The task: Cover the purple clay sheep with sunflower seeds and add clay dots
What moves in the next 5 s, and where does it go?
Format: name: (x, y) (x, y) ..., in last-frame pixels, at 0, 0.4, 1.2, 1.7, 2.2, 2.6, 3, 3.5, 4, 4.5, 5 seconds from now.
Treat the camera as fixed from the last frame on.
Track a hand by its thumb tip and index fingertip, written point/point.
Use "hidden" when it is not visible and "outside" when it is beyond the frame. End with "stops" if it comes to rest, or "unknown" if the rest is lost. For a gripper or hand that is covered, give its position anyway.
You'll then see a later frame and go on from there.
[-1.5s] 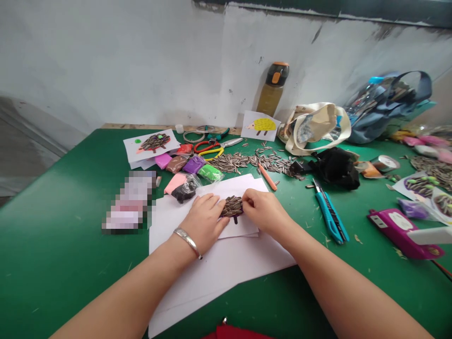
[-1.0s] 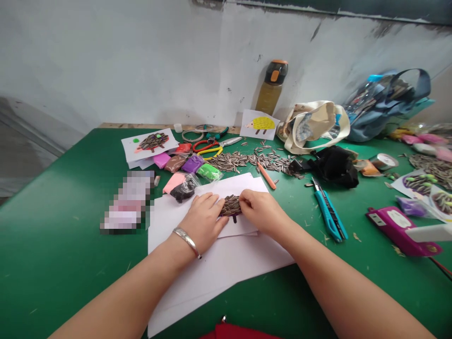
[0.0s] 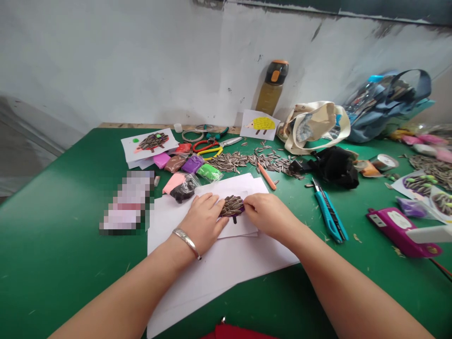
sunflower seed: hidden hidden hidden hidden (263, 182) (247, 199) (245, 205) (243, 205) (242, 207) hidden hidden
right hand: (249, 204)/(249, 215) (251, 203)/(250, 213) (285, 186)/(277, 187) (280, 183)/(277, 188) (269, 182)/(261, 180) (251, 201)/(246, 202) (251, 205)/(246, 208) (250, 205)/(244, 210) (248, 207)/(243, 213) (254, 204)/(252, 212) (250, 207)/(251, 217)

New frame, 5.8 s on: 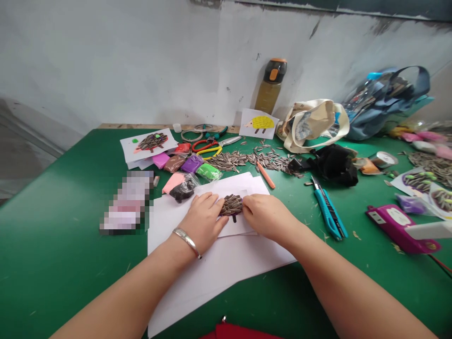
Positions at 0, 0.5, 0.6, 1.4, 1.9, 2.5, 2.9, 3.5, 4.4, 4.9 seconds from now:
right hand: (247, 207)/(248, 214) (300, 181)/(293, 181) (313, 181)/(306, 175) (294, 179)/(285, 176) (250, 196)/(247, 198) (248, 196)/(246, 201) (246, 198)/(243, 203) (249, 199)/(245, 203) (252, 200)/(248, 204) (258, 191)/(254, 195)

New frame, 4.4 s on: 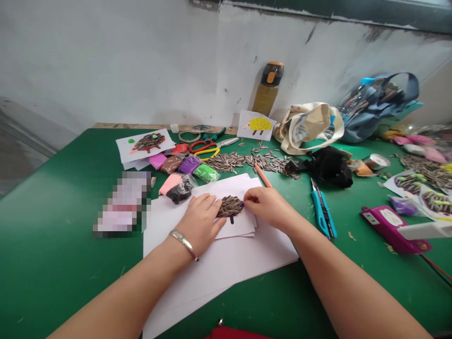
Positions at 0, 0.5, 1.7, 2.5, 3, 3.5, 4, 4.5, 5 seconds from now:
sunflower seed: hidden hidden hidden hidden (248, 191) (244, 205) stops
right hand: (249, 201)/(245, 205) (256, 193)/(252, 196) (257, 174)/(252, 175) (260, 172)/(254, 171) (254, 190)/(251, 194) (252, 204)/(247, 206) (249, 204)/(245, 207) (251, 205)/(249, 209) (249, 203)/(252, 213)

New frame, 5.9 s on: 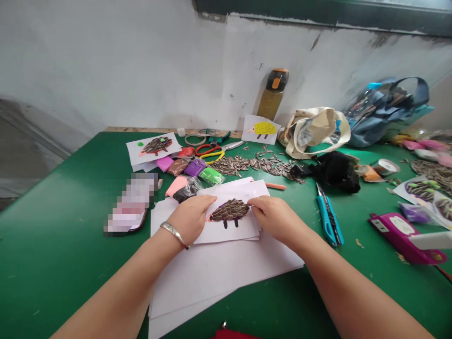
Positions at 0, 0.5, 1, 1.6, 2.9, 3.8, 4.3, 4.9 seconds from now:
left hand: (205, 207)/(217, 200) (203, 216)/(210, 224) (207, 218)/(208, 229) (204, 223)/(205, 231) (205, 225)/(205, 230) (208, 220)/(208, 226) stops
right hand: (256, 207)/(247, 208) (257, 206)/(248, 208) (250, 209)/(239, 207) (221, 231)/(211, 223) (221, 228)/(211, 220) (218, 230)/(208, 220) (219, 232)/(208, 220) (218, 236)/(210, 223)

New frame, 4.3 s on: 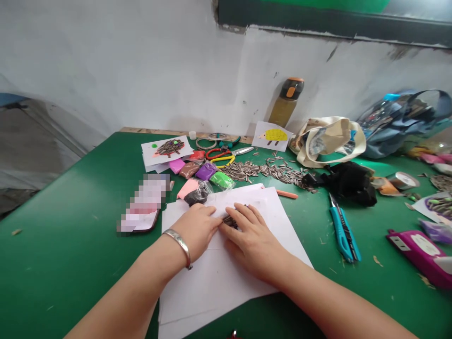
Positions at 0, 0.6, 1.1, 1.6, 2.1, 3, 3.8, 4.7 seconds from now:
right hand: (231, 237)/(220, 224) (231, 241)/(222, 227) (231, 235)/(224, 225) (231, 235)/(224, 226) (227, 237)/(221, 224) (235, 258)/(236, 256) (234, 273)/(238, 279) (236, 274)/(237, 279)

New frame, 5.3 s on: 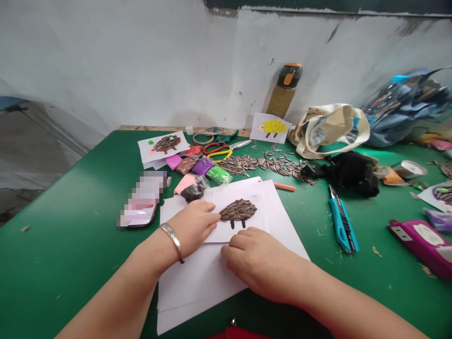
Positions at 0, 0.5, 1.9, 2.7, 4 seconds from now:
left hand: (218, 221)/(216, 229) (220, 220)/(219, 224) (215, 219)/(216, 225) (210, 212)/(213, 219) (202, 188)/(198, 200)
right hand: (233, 262)/(236, 267) (253, 214)/(241, 212) (260, 210)/(241, 199) (232, 262)/(228, 267) (229, 286)/(228, 289)

